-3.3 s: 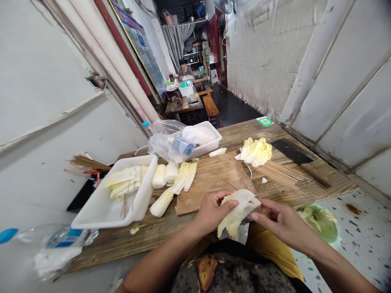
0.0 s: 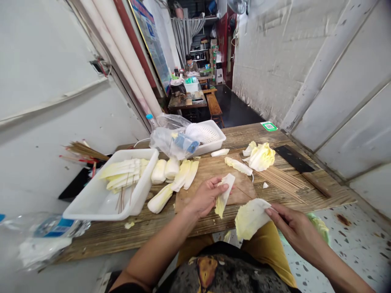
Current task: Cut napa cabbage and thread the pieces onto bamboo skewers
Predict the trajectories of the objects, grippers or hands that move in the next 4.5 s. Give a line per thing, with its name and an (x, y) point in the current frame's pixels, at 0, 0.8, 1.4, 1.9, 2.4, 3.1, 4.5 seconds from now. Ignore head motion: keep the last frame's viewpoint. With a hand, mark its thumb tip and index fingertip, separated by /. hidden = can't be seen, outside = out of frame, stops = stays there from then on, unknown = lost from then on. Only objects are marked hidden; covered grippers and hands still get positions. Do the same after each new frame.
bamboo skewer with cabbage leaves: (252, 218) (254, 221) (256, 227) (257, 229) (257, 230) (252, 226) (287, 224)
narrow napa cabbage leaf: (224, 195) (226, 199) (228, 202) (228, 202) (231, 207) (240, 213) hidden
small napa cabbage leaf: (238, 166) (238, 166) (238, 166) (238, 166) (238, 166) (238, 166) (250, 166)
left hand: (231, 186)/(231, 181) (235, 188)/(234, 182) (237, 190)/(237, 186) (241, 195)/(239, 190) (244, 197)/(240, 195) (253, 205)/(249, 200) (241, 166)/(248, 165)
right hand: (267, 211)/(268, 222) (271, 214)/(269, 224) (273, 215)/(275, 229) (273, 217)/(271, 228) (272, 216)/(270, 228) (267, 212)/(263, 223) (304, 237)/(294, 227)

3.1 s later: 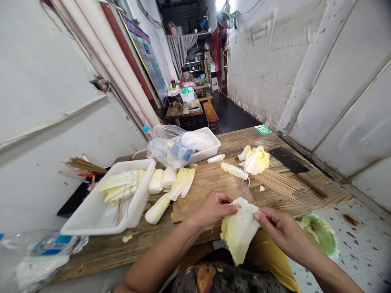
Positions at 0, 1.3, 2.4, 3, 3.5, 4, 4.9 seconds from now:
bamboo skewer with cabbage leaves: (242, 230) (281, 227) (247, 225) (248, 226) (250, 228) (251, 230) (251, 232)
small napa cabbage leaf: (234, 171) (244, 170) (218, 206) (219, 206) (220, 209) (221, 209) (231, 209)
left hand: (242, 209)/(240, 205) (236, 170)/(243, 170) (228, 196)/(229, 197) (230, 196)/(232, 197) (231, 198)/(233, 198) (234, 199)/(235, 201) (240, 207)/(243, 204)
right hand: (256, 215)/(254, 227) (297, 239)/(288, 229) (258, 217)/(257, 227) (260, 219)/(261, 231) (262, 220)/(263, 232) (263, 223)/(265, 236) (262, 223)/(262, 234)

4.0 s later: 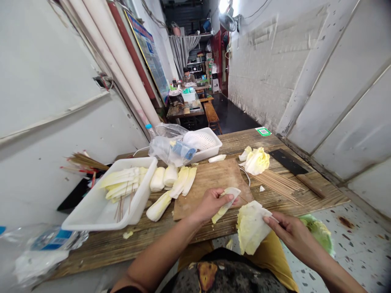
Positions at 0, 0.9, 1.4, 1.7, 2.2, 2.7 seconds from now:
bamboo skewer with cabbage leaves: (252, 226) (252, 228) (250, 223) (249, 218) (246, 232) (244, 230)
small napa cabbage leaf: (225, 205) (235, 205) (238, 202) (235, 212) (229, 213) (225, 213)
left hand: (237, 197)/(237, 199) (243, 204)/(245, 202) (247, 211)/(250, 199) (246, 219)/(251, 212) (243, 216)/(249, 215) (241, 222)/(251, 201)
right hand: (264, 220)/(266, 232) (264, 220)/(263, 231) (261, 215)/(254, 221) (262, 224)/(251, 217) (258, 224)/(258, 234) (256, 217)/(256, 227)

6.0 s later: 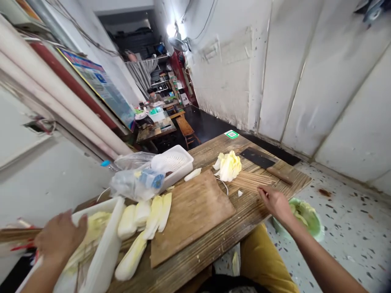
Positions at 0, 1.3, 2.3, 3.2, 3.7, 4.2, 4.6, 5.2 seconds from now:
bamboo skewer with cabbage leaves: (95, 226) (75, 240) stops
long napa cabbage leaf: hidden hidden (204, 235) (194, 243) (184, 242) (185, 243) (186, 244) (187, 246)
thin bamboo skewer: (254, 188) (270, 194) (201, 189) (212, 216) (214, 223) (216, 222) stops
right hand: (255, 194)/(255, 190) (282, 205)/(284, 208) (203, 229)/(206, 233) (213, 221)/(210, 216) (228, 230)/(214, 221) (229, 231)/(216, 221) (231, 233)/(218, 221) (232, 234)/(219, 222)

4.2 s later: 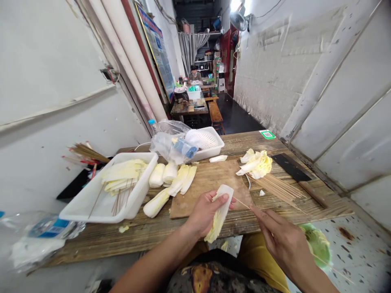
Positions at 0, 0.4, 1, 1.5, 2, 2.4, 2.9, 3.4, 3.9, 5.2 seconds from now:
long napa cabbage leaf: (219, 212) (220, 213) (221, 215) (220, 219) (222, 222) (232, 230) (218, 226) (218, 228) (219, 229) (221, 232)
thin bamboo skewer: (249, 208) (250, 208) (251, 209) (250, 214) (251, 216) (254, 221) (252, 223) (250, 223) (250, 222) (253, 225)
left hand: (230, 195)/(231, 198) (231, 195)/(233, 198) (232, 198)/(235, 202) (234, 204)/(237, 207) (237, 207)/(240, 212) (247, 219)/(250, 223) (230, 208)/(232, 210) (230, 209)/(231, 213) (231, 208)/(232, 212) (233, 213)/(234, 218)
right hand: (262, 221)/(250, 207) (264, 223)/(252, 208) (265, 224)/(253, 209) (265, 228)/(252, 215) (262, 226)/(251, 218) (260, 227)/(249, 219) (280, 246)/(260, 224) (276, 248)/(253, 222) (275, 249)/(254, 222) (279, 253)/(259, 225)

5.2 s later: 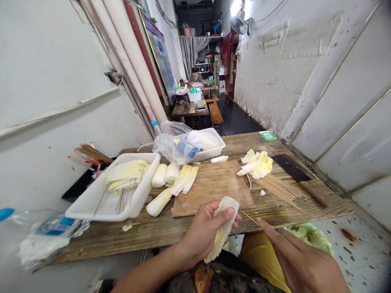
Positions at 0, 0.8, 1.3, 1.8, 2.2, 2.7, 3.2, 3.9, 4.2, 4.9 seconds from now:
long napa cabbage leaf: (223, 227) (222, 229) (223, 228) (226, 232) (227, 235) (229, 237) (234, 230) (243, 235) (237, 222) (247, 243)
thin bamboo skewer: (254, 221) (253, 223) (253, 221) (254, 225) (254, 225) (254, 229) (254, 228) (239, 230) (236, 235) (239, 237)
left hand: (235, 208)/(236, 214) (234, 208)/(235, 215) (235, 210)/(238, 216) (239, 216)/(243, 221) (239, 218)/(245, 227) (242, 220)/(249, 233) (240, 220)/(246, 231) (243, 232)/(254, 230) (237, 229)/(247, 218) (248, 238)/(265, 241)
right hand: (279, 247)/(259, 221) (280, 249)/(259, 225) (279, 247)/(258, 223) (278, 246)/(259, 228) (281, 246)/(257, 229) (274, 244)/(256, 231) (268, 241)/(256, 239) (274, 242)/(260, 235) (276, 239)/(259, 229) (273, 253)/(257, 242)

